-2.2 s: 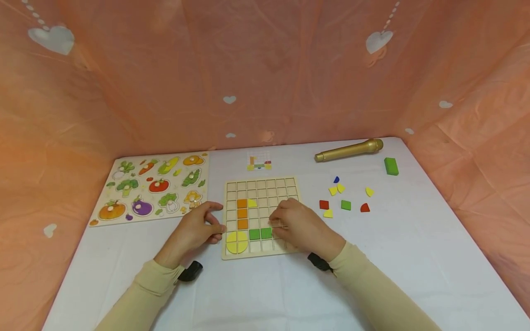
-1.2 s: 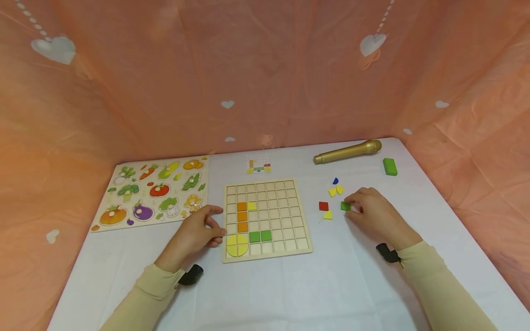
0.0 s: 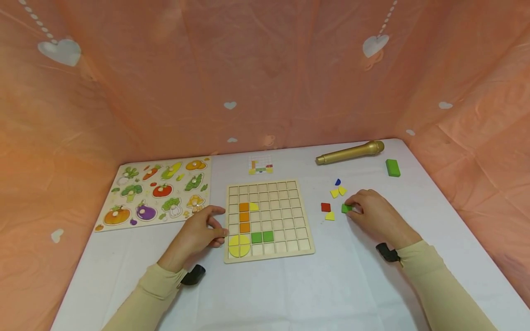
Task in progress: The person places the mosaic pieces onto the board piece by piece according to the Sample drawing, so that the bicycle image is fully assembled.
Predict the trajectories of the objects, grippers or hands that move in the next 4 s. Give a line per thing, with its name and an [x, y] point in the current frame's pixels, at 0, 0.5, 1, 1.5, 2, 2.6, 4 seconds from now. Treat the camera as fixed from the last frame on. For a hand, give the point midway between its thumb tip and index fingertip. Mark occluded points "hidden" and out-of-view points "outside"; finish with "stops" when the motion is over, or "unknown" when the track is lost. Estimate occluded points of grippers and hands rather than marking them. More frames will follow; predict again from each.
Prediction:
green square tile: [346, 209] [329, 208] [297, 215] [282, 231] [279, 235] stops
right hand: [344, 211] [328, 211] [295, 218] [279, 233] [277, 235] [277, 235] [316, 220]

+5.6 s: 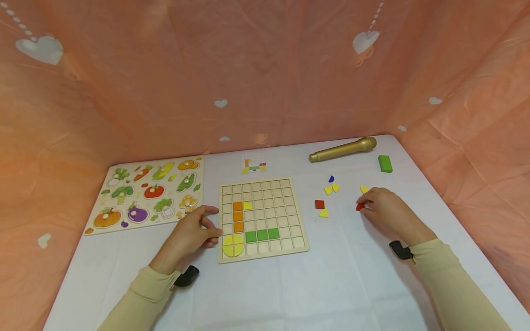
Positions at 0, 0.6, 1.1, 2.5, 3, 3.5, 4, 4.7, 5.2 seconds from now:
red quarter-circle tile: [360, 207] [344, 203] [310, 204] [283, 220] stops
right hand: [356, 210] [341, 206] [307, 205] [279, 224] [278, 224] [280, 223] [281, 224] [309, 205] [315, 204]

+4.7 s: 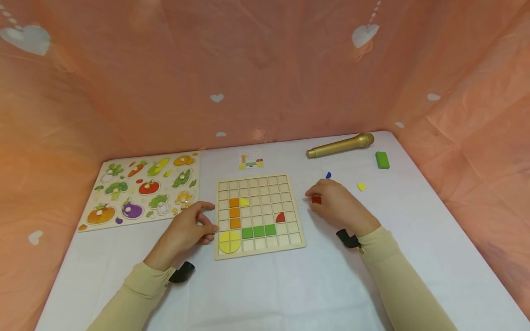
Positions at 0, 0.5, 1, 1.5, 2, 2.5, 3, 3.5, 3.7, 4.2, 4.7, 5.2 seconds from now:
red square tile: [316, 199] [316, 200] [317, 198] [314, 199] [298, 208] [290, 214] stops
right hand: [306, 202] [312, 201] [313, 201] [310, 203] [294, 211] [286, 218] stops

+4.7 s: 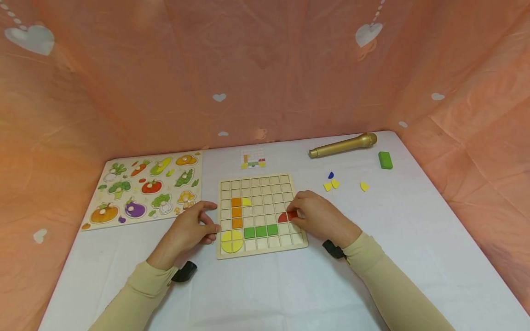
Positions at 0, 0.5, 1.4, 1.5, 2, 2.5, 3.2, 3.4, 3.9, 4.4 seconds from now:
yellow quarter-circle tile: hidden hidden [324, 211] [324, 211] [324, 210] [315, 212] [285, 227] stops
right hand: [287, 218] [287, 218] [325, 211] [325, 211] [322, 212] [313, 213] [282, 228] stops

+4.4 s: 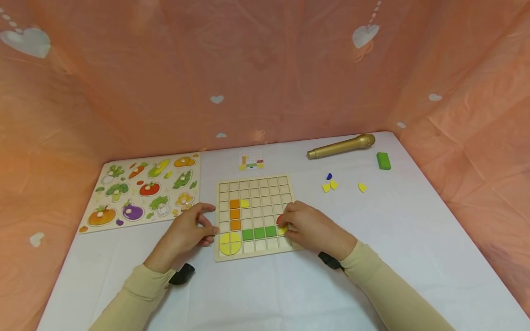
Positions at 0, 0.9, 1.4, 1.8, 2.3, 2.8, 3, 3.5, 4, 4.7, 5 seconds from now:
yellow quarter-circle tile: [326, 188] [326, 188] [326, 188] [326, 188] [326, 187] [326, 186] [326, 185] [325, 188] [316, 197] [295, 227] [294, 227]
right hand: [280, 231] [280, 231] [281, 229] [290, 215] [318, 192] [324, 188] [324, 188] [321, 189] [311, 199] [289, 230] [288, 230]

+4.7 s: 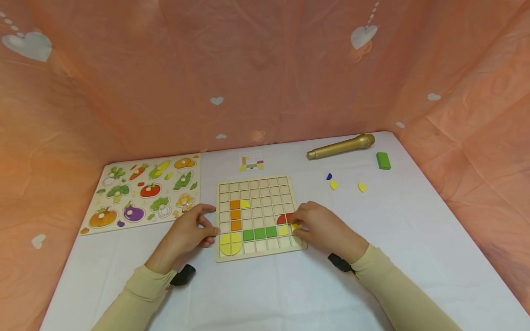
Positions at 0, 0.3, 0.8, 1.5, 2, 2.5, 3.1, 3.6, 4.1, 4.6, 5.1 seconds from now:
yellow quarter-circle tile: [334, 185] [334, 185] [334, 185] [334, 185] [334, 185] [334, 185] [334, 184] [333, 185] [332, 187] [315, 195] [291, 229]
right hand: [289, 230] [288, 230] [287, 230] [288, 231] [288, 231] [298, 215] [328, 186] [330, 187] [329, 189] [312, 198] [290, 230]

